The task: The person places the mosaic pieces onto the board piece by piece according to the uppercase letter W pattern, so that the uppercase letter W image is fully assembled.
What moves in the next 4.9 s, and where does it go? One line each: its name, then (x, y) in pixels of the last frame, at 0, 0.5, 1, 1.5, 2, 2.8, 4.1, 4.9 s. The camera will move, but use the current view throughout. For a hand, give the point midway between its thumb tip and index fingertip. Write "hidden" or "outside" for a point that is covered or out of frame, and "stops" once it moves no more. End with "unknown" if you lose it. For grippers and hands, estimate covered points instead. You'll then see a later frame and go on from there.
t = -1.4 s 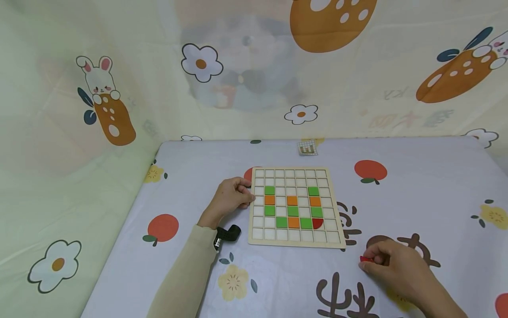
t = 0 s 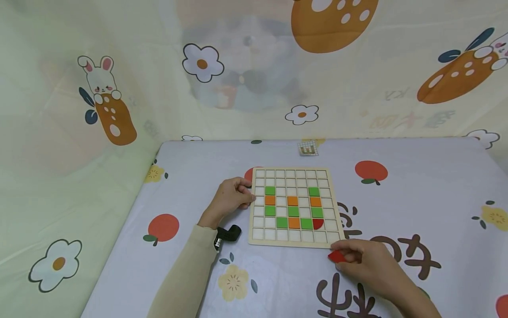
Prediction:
red quarter-circle mosaic piece: (337, 256) (308, 241) (287, 226) (275, 220) (270, 221) stops
right hand: (339, 254) (312, 242) (295, 227) (283, 221) (280, 221) (279, 222) (282, 218) (299, 196)

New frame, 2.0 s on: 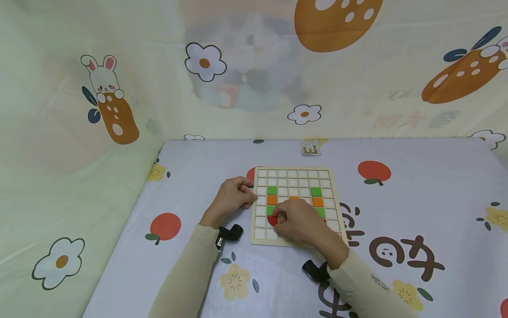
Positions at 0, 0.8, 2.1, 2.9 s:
right hand: (282, 221) (281, 222) (284, 218) (302, 196)

